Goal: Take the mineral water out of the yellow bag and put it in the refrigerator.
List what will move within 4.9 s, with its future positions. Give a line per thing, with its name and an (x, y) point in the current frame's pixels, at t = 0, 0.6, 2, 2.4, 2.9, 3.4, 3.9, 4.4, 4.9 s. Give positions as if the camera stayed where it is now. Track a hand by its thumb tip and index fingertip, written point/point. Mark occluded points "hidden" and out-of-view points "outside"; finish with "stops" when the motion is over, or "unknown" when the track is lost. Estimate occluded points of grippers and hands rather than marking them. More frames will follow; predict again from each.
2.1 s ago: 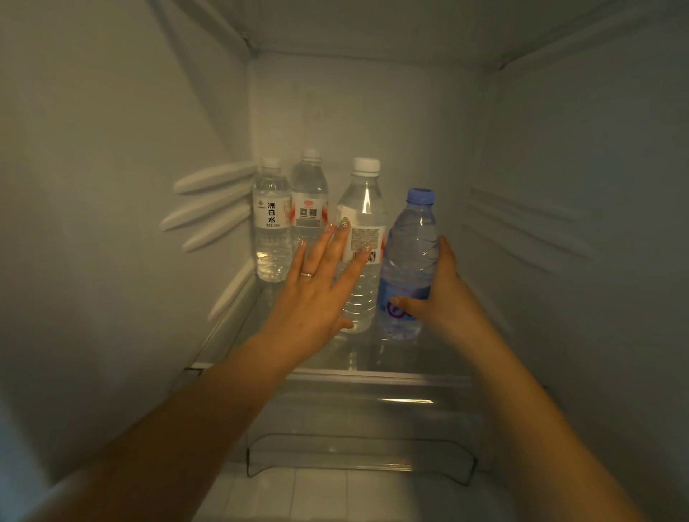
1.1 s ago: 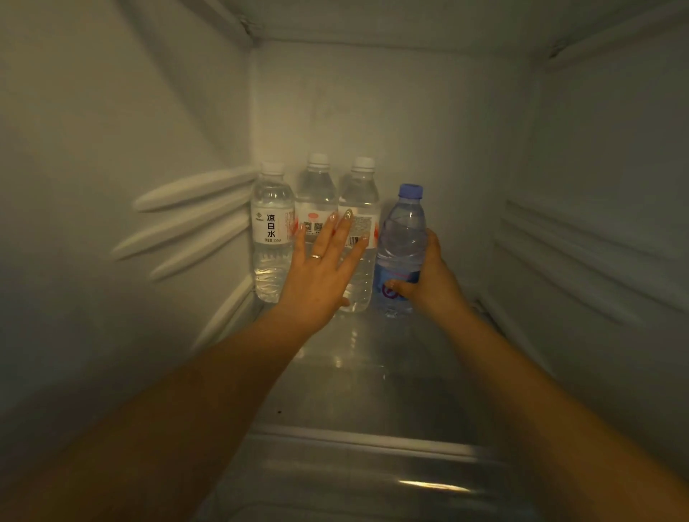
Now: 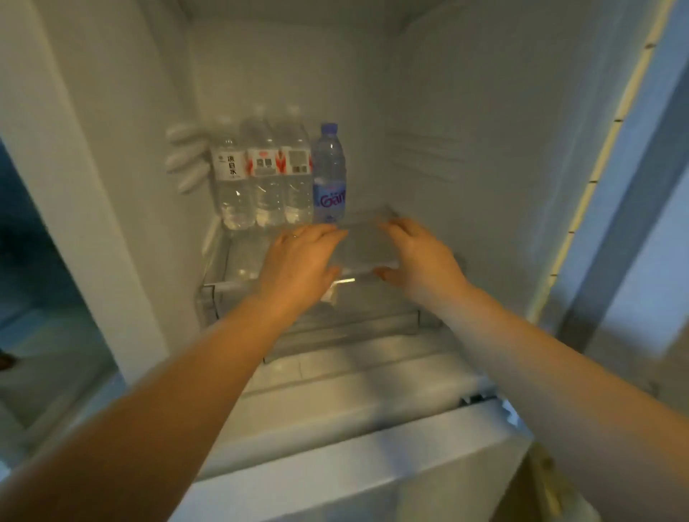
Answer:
left hand: (336, 269)/(340, 229) outside outside outside outside outside outside outside outside
right hand: (375, 275)/(381, 228) outside unknown

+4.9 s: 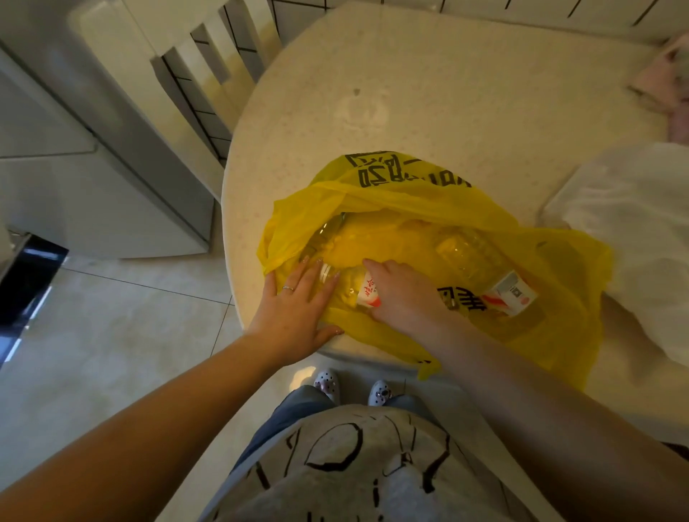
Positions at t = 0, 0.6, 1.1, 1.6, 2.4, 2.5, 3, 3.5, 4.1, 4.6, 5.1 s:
clear water bottle with white cap and red-white label: (379, 292) (443, 221) (466, 241) (615, 272) (568, 280) (545, 272) (476, 228) (467, 242) (187, 462) hidden hidden
clear water bottle with white cap and red-white label: (493, 278) (493, 278) (493, 278) (493, 278) (458, 272) (463, 265) (480, 234) (478, 235) (367, 256) outside outside
left hand: (344, 326)/(331, 277) (420, 252)/(389, 173) (438, 264)/(430, 200) (511, 300)/(511, 235) (471, 298)/(462, 230) (459, 290)/(446, 223) (435, 261)/(409, 198) (432, 270)/(414, 205) (278, 354)/(204, 264) outside outside
right hand: (362, 307)/(363, 251) (400, 258)/(435, 203) (429, 279)/(455, 216) (513, 322)/(530, 280) (480, 310)/(497, 266) (492, 299)/(508, 265) (477, 217)/(490, 177) (455, 259)/(486, 198) (345, 295)/(365, 187) outside outside

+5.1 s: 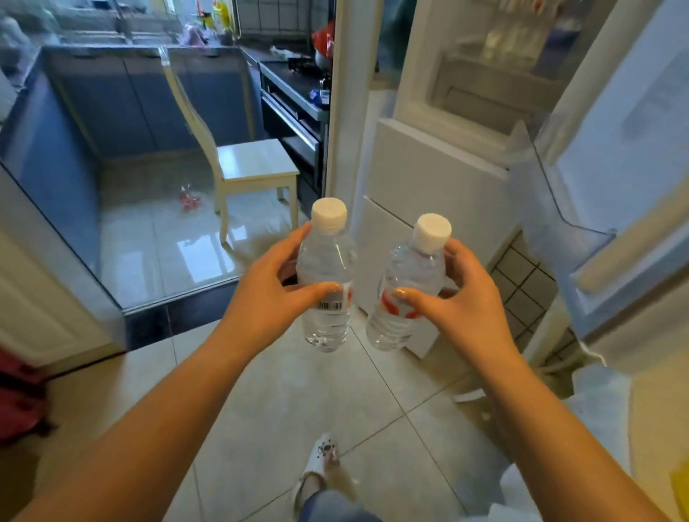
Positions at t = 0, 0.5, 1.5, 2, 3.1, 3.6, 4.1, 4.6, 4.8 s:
clear water bottle with white cap and red-white label: (327, 278) (367, 117) outside (554, 6) (554, 18) (554, 15) (556, 17) (535, 17) (519, 13)
clear water bottle with white cap and red-white label: (408, 285) (406, 111) outside (578, 12) (584, 27) (607, 29) stops
left hand: (338, 285)/(317, 218) (375, 109)/(363, 66) outside outside (548, 34)/outside (548, 36)/outside (548, 36)/outside (524, 39)/(533, 2) (509, 33)/outside
right hand: (393, 293)/(425, 232) (400, 109)/(429, 70) outside outside (560, 20)/(590, 8) (581, 24)/(608, 12) (581, 13)/outside (520, 20)/(539, 1) (506, 16)/outside

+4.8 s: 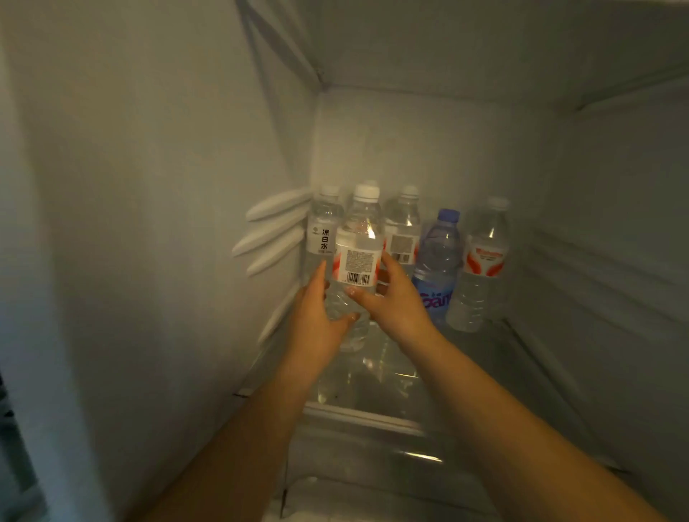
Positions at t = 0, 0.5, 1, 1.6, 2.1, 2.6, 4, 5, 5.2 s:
clear water bottle with white cap and red-white label: (357, 267) (322, 251) (318, 250) (318, 256) (318, 256) hidden hidden hidden hidden
left hand: (361, 313)/(343, 255) (331, 290)/(316, 256) (336, 290)/(316, 253) (381, 446)/(390, 359) unknown
right hand: (344, 288)/(363, 250) (310, 273)/(328, 241) (316, 272)/(339, 233) (452, 455)/(477, 358) unknown

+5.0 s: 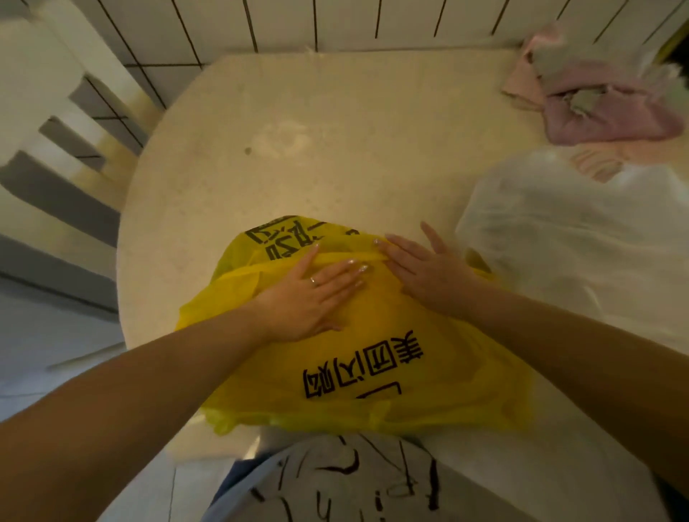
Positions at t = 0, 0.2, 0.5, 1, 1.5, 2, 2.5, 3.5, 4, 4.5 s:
clear water bottle with white cap and red-white label: hidden hidden (353, 254) (353, 252) (354, 256) (350, 250) (357, 231) (399, 271) (411, 265) (411, 265)
yellow plastic bag: (355, 328) (359, 327) (358, 324) (351, 324) (349, 320) (348, 316) (346, 325) (346, 325) (346, 325) (332, 323)
left hand: (341, 322)/(354, 275) (341, 295)/(354, 248) (337, 278)/(359, 231) (346, 268)/(362, 230) (366, 258)/(379, 235) (358, 258)/(365, 225) (369, 249)/(350, 192) (416, 303)/(391, 235) (260, 394)/(265, 344) (227, 386)/(205, 326)
right hand: (404, 283)/(394, 262) (409, 274)/(398, 237) (411, 257)/(393, 229) (405, 243)/(396, 234) (407, 272)/(401, 245) (390, 259)/(391, 230) (365, 205)/(360, 165) (397, 278)/(402, 213) (302, 355)/(270, 334) (276, 335)/(224, 311)

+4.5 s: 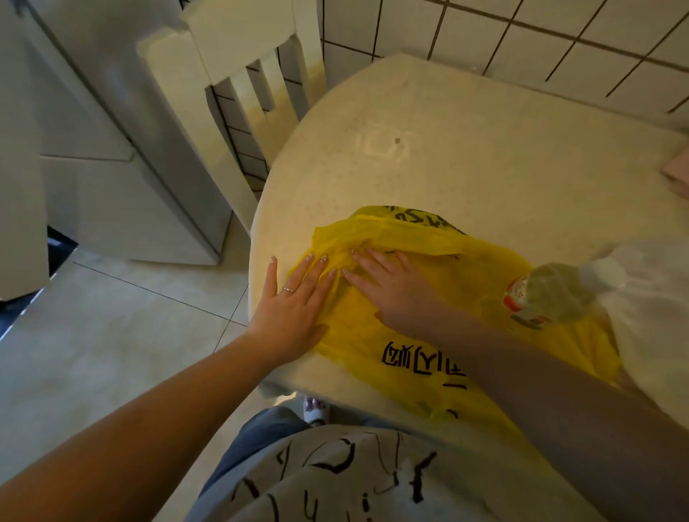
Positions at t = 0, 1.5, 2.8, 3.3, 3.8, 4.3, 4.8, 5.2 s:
clear water bottle with white cap and red-white label: (551, 294) (551, 294) (551, 294) (545, 298) (528, 292) (281, 386) outside outside
blue Ganten water bottle: hidden (337, 278) (442, 288) (441, 292) (439, 288) (128, 501) outside outside
yellow plastic bag: (441, 317) (411, 311) (442, 334) (442, 334) (442, 334) (442, 334) (442, 334) hidden
left hand: (322, 332)/(327, 273) (313, 324)/(316, 288) (456, 308)/(456, 252) (458, 308)/(455, 255) (455, 295)/(439, 240) (167, 514)/(93, 425) outside outside
right hand: (379, 307)/(347, 267) (338, 281)/(323, 276) (451, 297)/(480, 252) (543, 311)/(593, 279) (518, 308)/(565, 250) (264, 438)/(259, 366) outside outside

